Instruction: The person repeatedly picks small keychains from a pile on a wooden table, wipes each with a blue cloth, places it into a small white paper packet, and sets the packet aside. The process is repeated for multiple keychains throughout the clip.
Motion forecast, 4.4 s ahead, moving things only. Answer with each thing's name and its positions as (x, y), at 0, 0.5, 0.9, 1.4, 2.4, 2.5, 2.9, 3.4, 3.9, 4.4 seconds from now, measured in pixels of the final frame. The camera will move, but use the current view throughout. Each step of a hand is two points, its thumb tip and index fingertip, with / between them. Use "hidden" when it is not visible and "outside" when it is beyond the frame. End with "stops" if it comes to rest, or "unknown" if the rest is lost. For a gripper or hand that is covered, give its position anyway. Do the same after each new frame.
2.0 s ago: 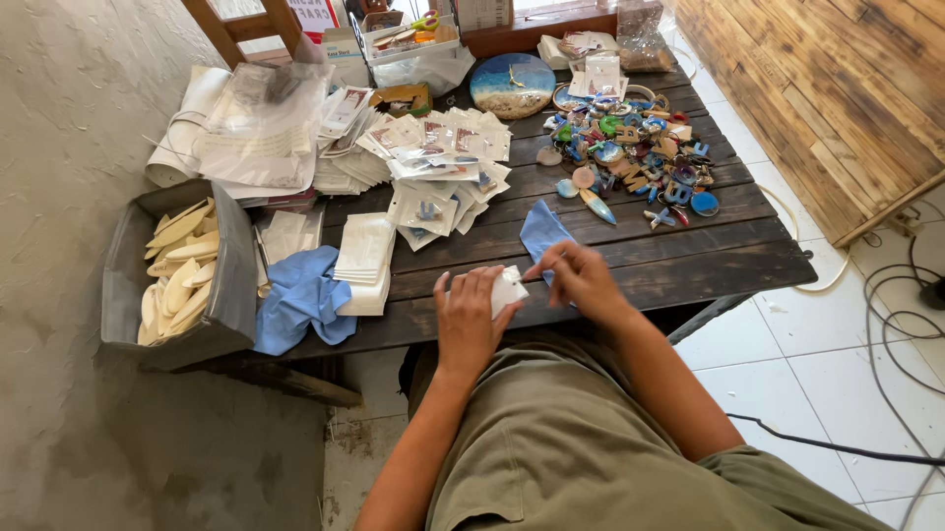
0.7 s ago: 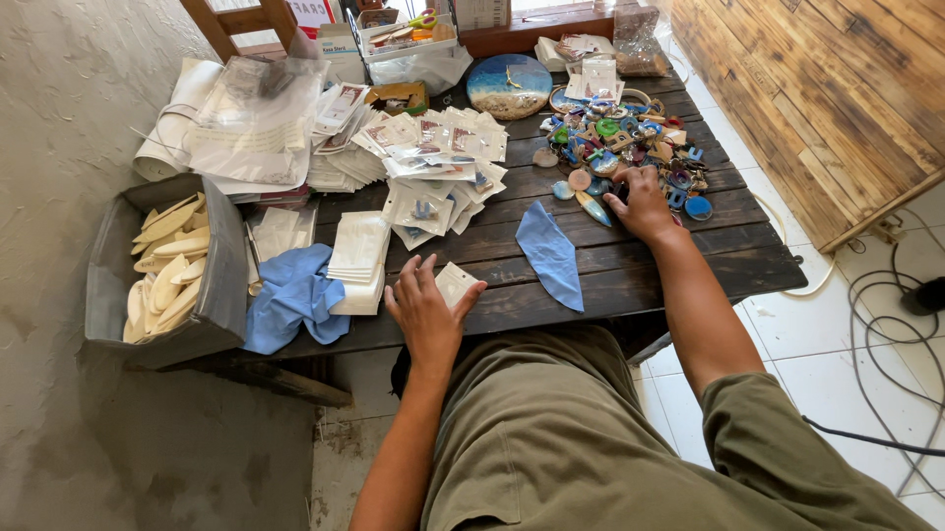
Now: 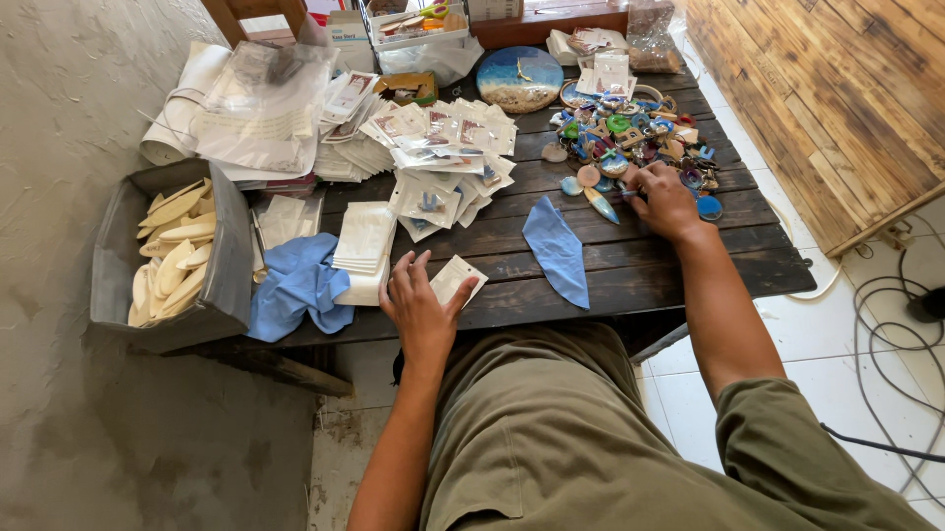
small blue wiping cloth: (555, 249) (555, 249) (555, 249) (555, 249) (555, 254) (550, 253) (529, 300) (537, 311) (534, 316) (545, 314)
purple and blue letter keychain: hidden (646, 162) (641, 142) (634, 141) (513, 282) (511, 277) (506, 286) hidden hidden hidden
left hand: (477, 279)/(427, 255) (480, 280)/(433, 252) (499, 293)/(451, 250) (499, 291)/(466, 252) (508, 291)/(510, 283) (509, 289)/(507, 285) (520, 303)/(519, 296) (523, 306)/(522, 299) (514, 302)/(518, 297) (522, 305)/(525, 296)
right hand: (630, 198)/(632, 189) (633, 171)/(636, 162) (641, 143)/(647, 144) (631, 147)/(627, 149) (570, 235)/(571, 233) (562, 250)/(562, 247) (536, 292)/(537, 276) (542, 280)/(539, 284) (528, 298)/(527, 285) (538, 293)/(540, 288)

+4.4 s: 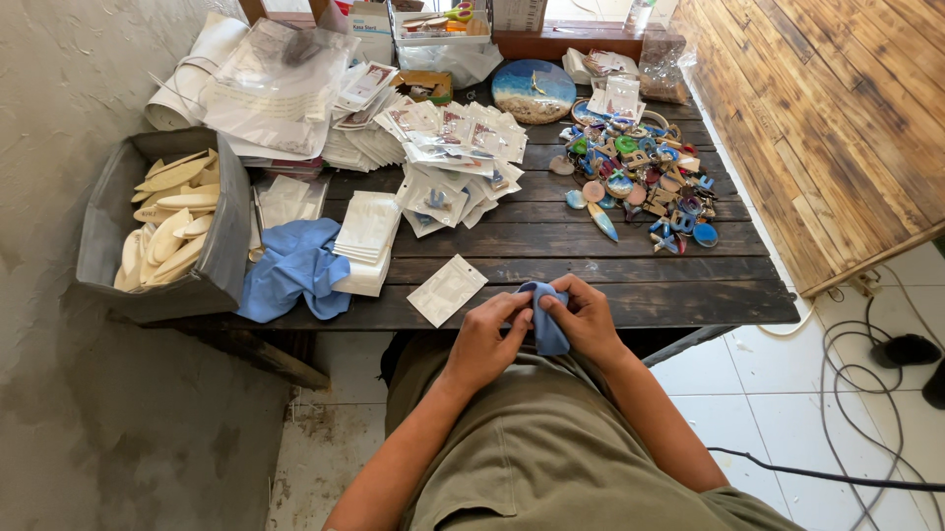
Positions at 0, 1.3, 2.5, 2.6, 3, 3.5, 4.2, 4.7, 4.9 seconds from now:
small blue wiping cloth: (548, 319) (531, 314) (570, 244) stops
small white packet: (447, 291) (447, 291) (447, 291) (447, 291) (466, 276) (518, 306) stops
purple and blue letter keychain: hidden (510, 298) (533, 299) (532, 293) (552, 270) (524, 297) (519, 317) stops
left hand: (528, 306)/(532, 298) (521, 302)/(522, 283) (521, 300)/(519, 292) (520, 297)/(512, 282) (481, 295)/(448, 263) (531, 325)/(517, 278) (536, 328)/(526, 283) stops
right hand: (541, 298)/(543, 293) (532, 306)/(530, 297) (529, 308)/(527, 281) (532, 300)/(529, 286) (561, 278)/(552, 259) (540, 302)/(539, 277) (553, 308)/(545, 304) (544, 315)/(541, 301) (543, 316)/(534, 303)

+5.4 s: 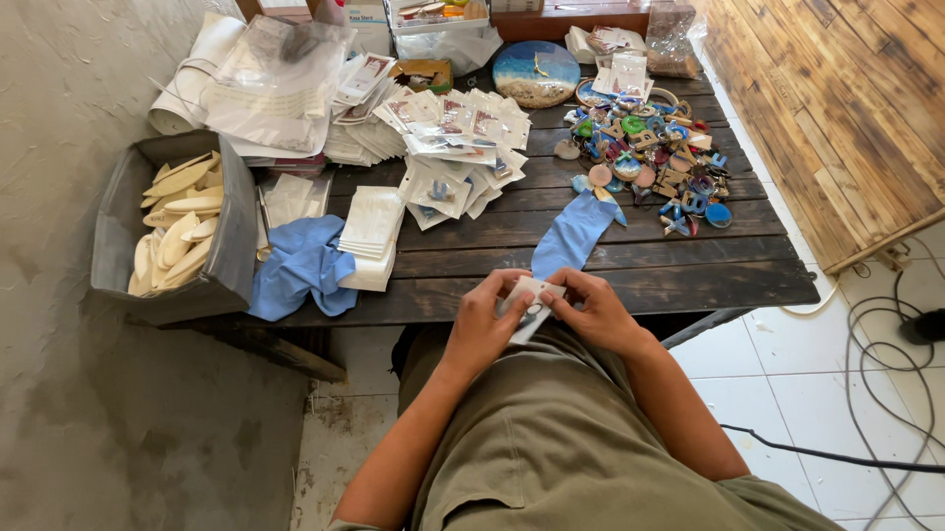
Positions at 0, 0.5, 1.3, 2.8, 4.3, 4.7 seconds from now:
small white packet: (529, 308) (535, 320) (466, 177) (458, 137) stops
purple and blue letter keychain: (526, 320) (538, 328) (475, 175) hidden hidden hidden
small white packet: hidden hidden (377, 216) (483, 267) (508, 283) (494, 292)
left hand: (537, 303)/(527, 272) (533, 306)/(524, 303) (442, 176)/(443, 181) (461, 279)/(458, 284) (526, 313)/(512, 322) (524, 313)/(513, 324)
right hand: (545, 296)/(542, 294) (543, 300)/(547, 303) (567, 265)/(561, 274) (560, 271)/(538, 288) (528, 316)/(533, 329) (530, 313)/(539, 313)

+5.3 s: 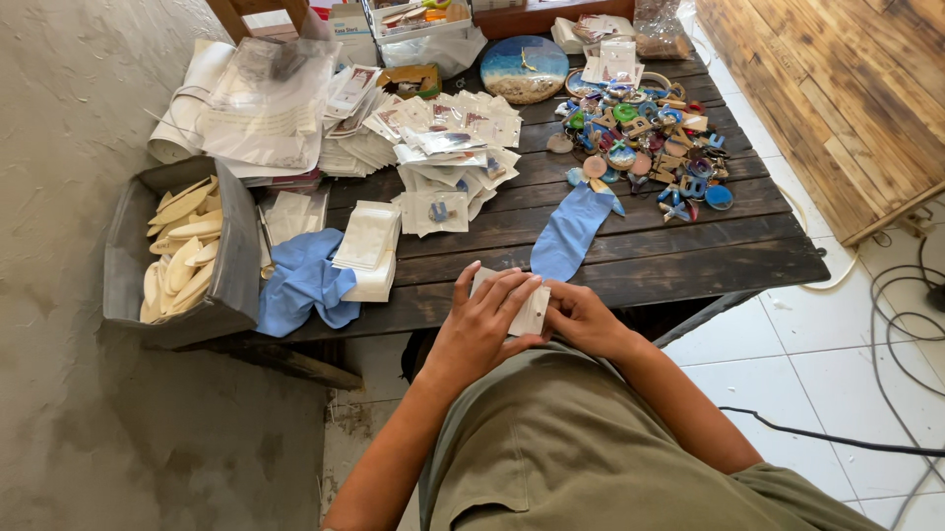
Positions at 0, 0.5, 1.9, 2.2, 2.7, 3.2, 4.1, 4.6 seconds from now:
small blue wiping cloth: (571, 230) (571, 230) (571, 230) (571, 230) (571, 230) (571, 230) (556, 236) (530, 273)
small white packet: (524, 305) (512, 306) (476, 277) (437, 281) stops
blue letter B keychain: (692, 186) (692, 186) (692, 186) (692, 186) (706, 185) (675, 171) (511, 269) (513, 287)
left hand: (548, 338)/(539, 275) (537, 335)/(524, 274) (502, 292)/(483, 261) (498, 299)/(475, 259) (497, 303)/(477, 267) (529, 290)/(513, 253) (506, 277)/(500, 255) (531, 288)/(523, 265)
right hand: (535, 303)/(529, 310) (537, 322)/(534, 310) (565, 269)/(551, 258) (707, 171)/(700, 162) (691, 193)/(699, 178) (660, 176)/(665, 164) (570, 241)/(573, 237) (534, 269)/(533, 258)

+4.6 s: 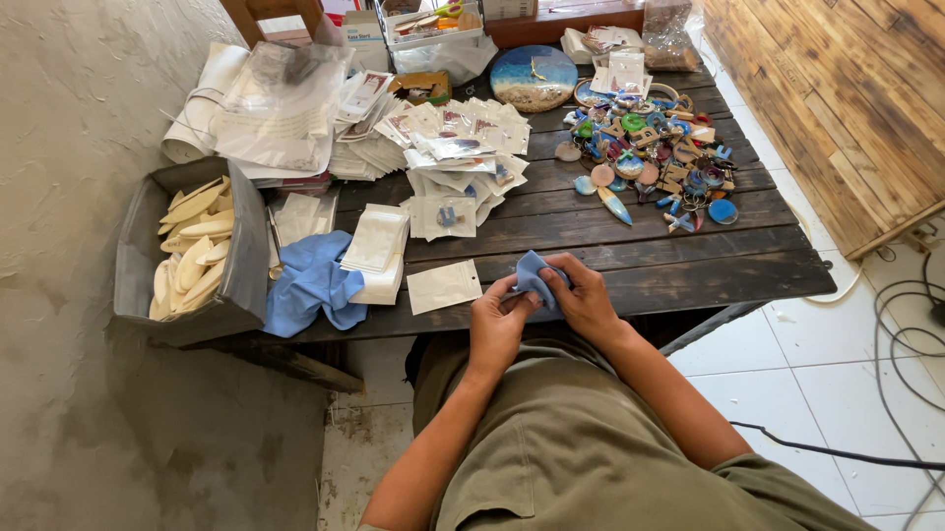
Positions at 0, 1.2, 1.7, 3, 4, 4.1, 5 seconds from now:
small blue wiping cloth: (536, 280) (539, 274) (561, 255) (551, 249) stops
small white packet: (444, 286) (444, 286) (444, 286) (473, 296) (521, 334) (522, 335) (527, 311)
blue letter B keychain: (520, 294) (536, 302) (530, 286) (547, 272) (542, 299) (541, 304) (527, 314)
left hand: (536, 295)/(528, 272) (533, 296)/(527, 294) (526, 290)/(522, 280) (489, 307)/(486, 274) (517, 287)/(564, 311) (515, 286)/(565, 307) (503, 284)/(555, 308)
right hand: (540, 276)/(539, 265) (547, 278)/(554, 295) (567, 251)/(570, 279) (558, 279)/(557, 255) (547, 287)/(551, 283) (550, 286)/(549, 288) (539, 298)/(543, 267)

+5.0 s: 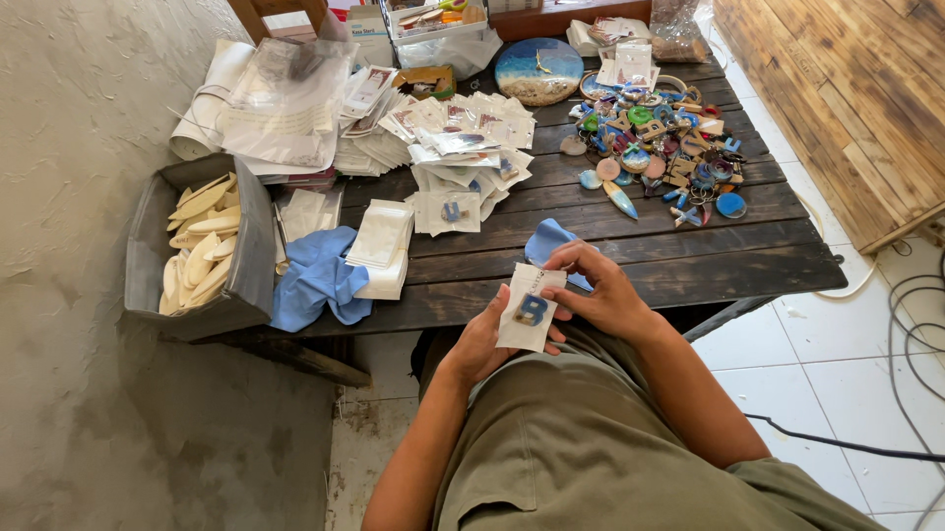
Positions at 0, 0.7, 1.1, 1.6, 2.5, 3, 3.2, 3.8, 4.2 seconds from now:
small white packet: (530, 307) (529, 300) (532, 315) (531, 314) (431, 143) stops
blue letter B keychain: (530, 310) (529, 306) (529, 322) (531, 325) (432, 139) stops
small white packet: (381, 235) (381, 235) (381, 235) (381, 235) (381, 235) (387, 231) (429, 249) (509, 272) (519, 269)
left hand: (506, 279)/(558, 304) (513, 289)/(546, 283) (530, 293)/(528, 294) (519, 290)/(519, 298) (394, 183)/(394, 187) (386, 249)/(382, 250) (410, 254)/(407, 257) (509, 309)/(511, 290) (522, 301)/(516, 302)
right hand: (542, 293)/(547, 262) (545, 276)/(547, 275) (536, 297)/(540, 292) (550, 287)/(553, 287) (567, 265)/(566, 269) (562, 269)/(561, 270) (563, 265)/(554, 267) (540, 292)/(547, 299) (527, 307)/(544, 313)

